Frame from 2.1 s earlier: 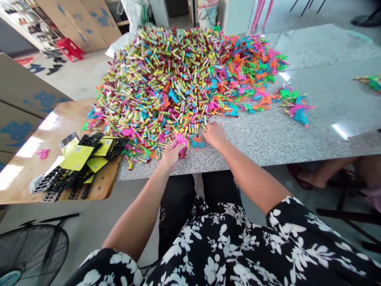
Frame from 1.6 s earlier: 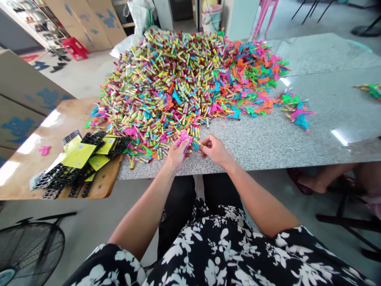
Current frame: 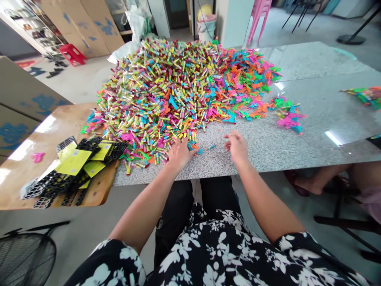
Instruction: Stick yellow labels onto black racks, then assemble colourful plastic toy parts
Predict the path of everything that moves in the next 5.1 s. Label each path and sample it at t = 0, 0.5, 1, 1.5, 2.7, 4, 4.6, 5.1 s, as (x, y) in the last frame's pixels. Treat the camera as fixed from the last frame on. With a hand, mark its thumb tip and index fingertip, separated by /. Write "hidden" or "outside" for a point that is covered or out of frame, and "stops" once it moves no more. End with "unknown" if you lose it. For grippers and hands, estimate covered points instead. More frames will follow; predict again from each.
blue plastic toy gun: (196, 149) (192, 142) (199, 141) (203, 144) hidden (289, 120) stops
left hand: (198, 150)/(189, 143) (193, 141)/(187, 141) (202, 143)/(196, 141) (203, 148)/(199, 142) (251, 114)/(249, 107) (188, 139)/(190, 129) (179, 145)/(180, 145) (202, 147)/(200, 146)
right hand: (231, 136)/(229, 132) (207, 143)/(210, 145) (209, 147)/(207, 146) (211, 145)/(210, 146) (265, 102)/(266, 97) (209, 127)/(208, 121) (192, 154)/(194, 154) (226, 154)/(224, 153)

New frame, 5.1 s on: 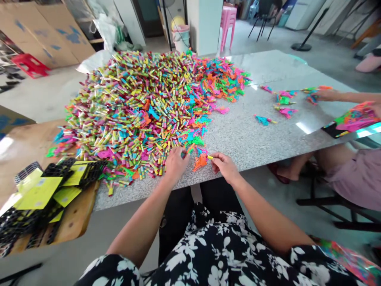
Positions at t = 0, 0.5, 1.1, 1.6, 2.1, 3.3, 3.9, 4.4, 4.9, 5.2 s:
green and orange toy gun: (189, 149) (192, 157) (198, 170) (230, 130) (248, 118) hidden hidden hidden hidden hidden
small yellow toy tube: (210, 157) (201, 153) (200, 161) (236, 134) (243, 113) hidden hidden hidden hidden hidden
orange plastic toy gun: (201, 162) (201, 162) (201, 162) (201, 162) (183, 165) (155, 181) (207, 145) (276, 131) stops
green and blue toy gun: hidden hidden hidden hidden hidden hidden (184, 158) (178, 155) (147, 169) (154, 170)
right hand: (212, 160)/(210, 159) (202, 153)/(200, 152) (201, 162)/(200, 160) (232, 139)/(230, 139) (190, 151)/(188, 151) (168, 169)/(167, 167) (221, 145)/(221, 146) (187, 159)/(187, 162) (170, 162)/(173, 163) (174, 160)/(176, 158)

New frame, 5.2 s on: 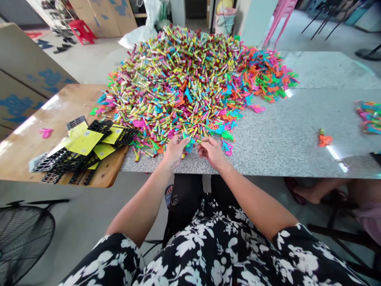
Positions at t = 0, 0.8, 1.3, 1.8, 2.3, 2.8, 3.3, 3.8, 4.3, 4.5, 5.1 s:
green and blue toy gun: (189, 145) (206, 143) (332, 125) (332, 125) (332, 125) (332, 125) hidden hidden hidden hidden hidden
pink and blue toy gun: hidden hidden hidden (176, 143) (171, 148) (187, 149) (193, 150) (227, 145) (307, 118) stops
pink and blue toy gun: hidden hidden hidden hidden hidden hidden hidden hidden (207, 144) (201, 143) (189, 140)
small yellow toy tube: hidden hidden hidden hidden hidden hidden hidden hidden hidden (194, 163) (204, 140)
left hand: (192, 138)/(187, 138) (203, 136)/(199, 140) (231, 149)/(224, 141) (180, 138)/(176, 141) (177, 146)/(174, 146) (188, 145)/(188, 144) (194, 144)/(194, 144) (216, 142)/(213, 147) (207, 150)/(205, 141) (201, 151)/(198, 140) (195, 138)/(190, 140)
right hand: (200, 143)/(202, 142) (210, 149)/(211, 146) (250, 136)/(247, 137) (201, 144)/(201, 147) (181, 151)/(186, 151) (196, 142)/(194, 141) (200, 146)/(199, 143) (240, 144)/(238, 142) (217, 149)/(214, 148) (209, 150)/(206, 150) (205, 141)/(207, 141)

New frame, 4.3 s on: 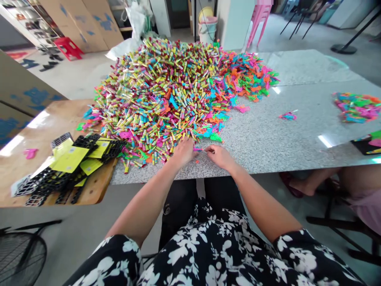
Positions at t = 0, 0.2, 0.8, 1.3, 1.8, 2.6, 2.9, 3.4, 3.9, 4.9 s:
pink and blue toy gun: (196, 149) (190, 149) (174, 148) (182, 148) (189, 148) (301, 124) (301, 124) (301, 124) (301, 124) hidden
small yellow toy tube: hidden (186, 169) (191, 145) (195, 146) (198, 147) hidden hidden hidden hidden hidden
blue and orange toy gun: hidden hidden hidden hidden hidden hidden hidden (188, 137) (180, 141) (171, 150)
left hand: (198, 154)/(195, 146) (192, 156)/(188, 145) (181, 144)/(178, 147) (188, 144)/(184, 146) (193, 142)/(190, 143) (213, 142)/(218, 135) (204, 152)/(208, 152) (189, 150)/(193, 146) (183, 146)/(180, 142) (172, 150)/(173, 150)
right hand: (207, 153)/(204, 152) (199, 154)/(197, 155) (193, 146)/(195, 146) (197, 147)/(194, 144) (200, 151)/(197, 146) (242, 130)/(240, 128) (214, 137)/(211, 138) (203, 139)/(200, 140) (194, 139)/(192, 137) (177, 146)/(181, 143)

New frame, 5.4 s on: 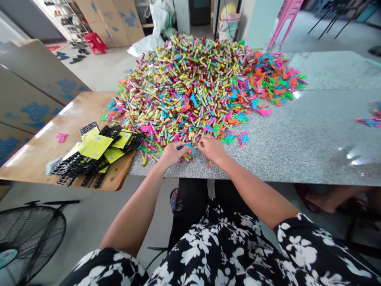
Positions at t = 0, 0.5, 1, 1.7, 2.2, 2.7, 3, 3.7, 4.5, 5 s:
blue and orange toy gun: (192, 150) (198, 152) (213, 153) (309, 124) stops
green plastic toy gun: hidden hidden hidden (198, 154) (202, 152) (202, 148) (202, 148) (223, 147) (309, 115) (309, 115)
left hand: (189, 147)/(189, 148) (198, 149)/(198, 150) (210, 148)/(205, 154) (198, 158)/(198, 155) (201, 151)/(196, 153) (207, 144)/(202, 142) (208, 142)/(202, 142) (232, 141)/(228, 146) (222, 153)/(219, 140) (210, 157)/(204, 141)
right hand: (199, 144)/(200, 146) (203, 144)/(198, 145) (225, 147)/(225, 151) (210, 144)/(205, 142) (206, 142)/(207, 142) (214, 145)/(212, 144) (214, 148)/(213, 144) (238, 153)/(235, 151) (231, 149)/(233, 141) (217, 153)/(215, 146)

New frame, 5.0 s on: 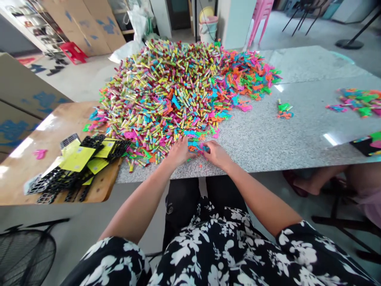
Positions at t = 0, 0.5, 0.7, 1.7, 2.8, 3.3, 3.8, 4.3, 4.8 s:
green and blue toy gun: hidden (170, 156) (170, 156) (161, 154) (167, 149) (170, 150) (170, 150) (182, 152) (254, 119)
blue plastic toy gun: hidden (176, 138) (164, 142) (158, 150) (163, 142) (166, 142) (165, 142) (176, 146) (162, 147)
left hand: (197, 157)/(191, 142) (186, 145)/(178, 140) (173, 144)/(169, 144) (168, 149)/(165, 148) (176, 142)/(171, 143) (177, 143)/(172, 143) (178, 142)/(173, 143) (186, 144)/(184, 148) (168, 148)/(167, 152)
right hand: (203, 152)/(201, 146) (200, 145)/(195, 143) (187, 150)/(185, 150) (177, 152)/(179, 151) (185, 145)/(184, 142) (187, 146)/(186, 144) (188, 148)/(186, 143) (196, 151)/(196, 148) (232, 130)/(229, 128)

